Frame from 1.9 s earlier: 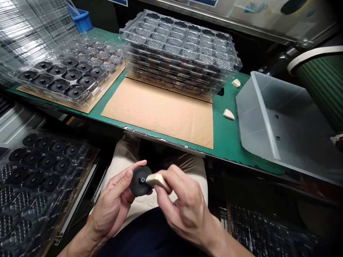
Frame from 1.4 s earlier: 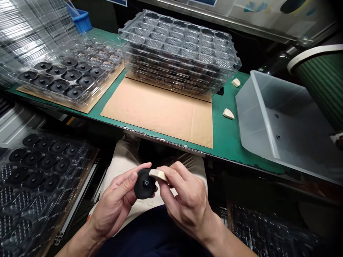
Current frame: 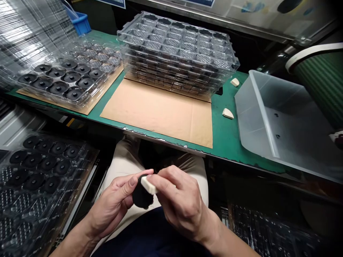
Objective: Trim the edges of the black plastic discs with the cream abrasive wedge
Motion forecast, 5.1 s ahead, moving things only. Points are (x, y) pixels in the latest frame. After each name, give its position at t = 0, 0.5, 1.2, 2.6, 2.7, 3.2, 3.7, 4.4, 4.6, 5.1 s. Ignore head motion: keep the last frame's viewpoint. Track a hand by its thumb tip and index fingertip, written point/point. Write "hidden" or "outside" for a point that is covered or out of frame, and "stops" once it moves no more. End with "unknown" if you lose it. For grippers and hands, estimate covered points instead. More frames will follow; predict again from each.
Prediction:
cream abrasive wedge: (149, 185) (156, 178) (155, 178) (144, 189) (140, 198) (147, 177) (155, 168) (157, 173) (152, 178) (141, 186)
black plastic disc: (143, 193) (143, 188) (144, 185) (142, 199) (143, 202) (140, 168) (141, 176) (140, 173) (140, 169) (140, 194)
left hand: (138, 176)/(150, 171) (137, 174)/(148, 170) (138, 173)/(149, 168) (140, 178)/(151, 183) (141, 179)/(152, 184) (141, 184)/(134, 158) (134, 180)/(136, 160) (134, 172)/(135, 159) (132, 172)/(132, 157) (139, 175)/(149, 181)
right hand: (160, 188)/(148, 182) (161, 186)/(157, 188) (162, 182)/(154, 183) (154, 189)/(144, 187) (150, 198)/(140, 194) (149, 183)/(157, 192) (159, 172)/(159, 177) (156, 177)/(162, 185) (153, 178)/(164, 187) (148, 190)/(144, 185)

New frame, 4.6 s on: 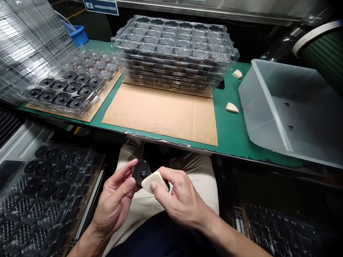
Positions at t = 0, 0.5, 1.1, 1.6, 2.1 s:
cream abrasive wedge: (154, 182) (144, 190) (155, 180) (146, 188) (197, 132)
black plastic disc: (142, 173) (144, 199) (142, 172) (145, 196) (149, 178)
left hand: (134, 177)/(134, 161) (142, 179)/(153, 185) (136, 178)/(133, 159) (141, 178)/(151, 178) (146, 176)/(149, 163)
right hand: (156, 182)/(167, 191) (151, 195)/(147, 190) (156, 178)/(164, 189) (153, 192)/(147, 189) (206, 142)/(200, 132)

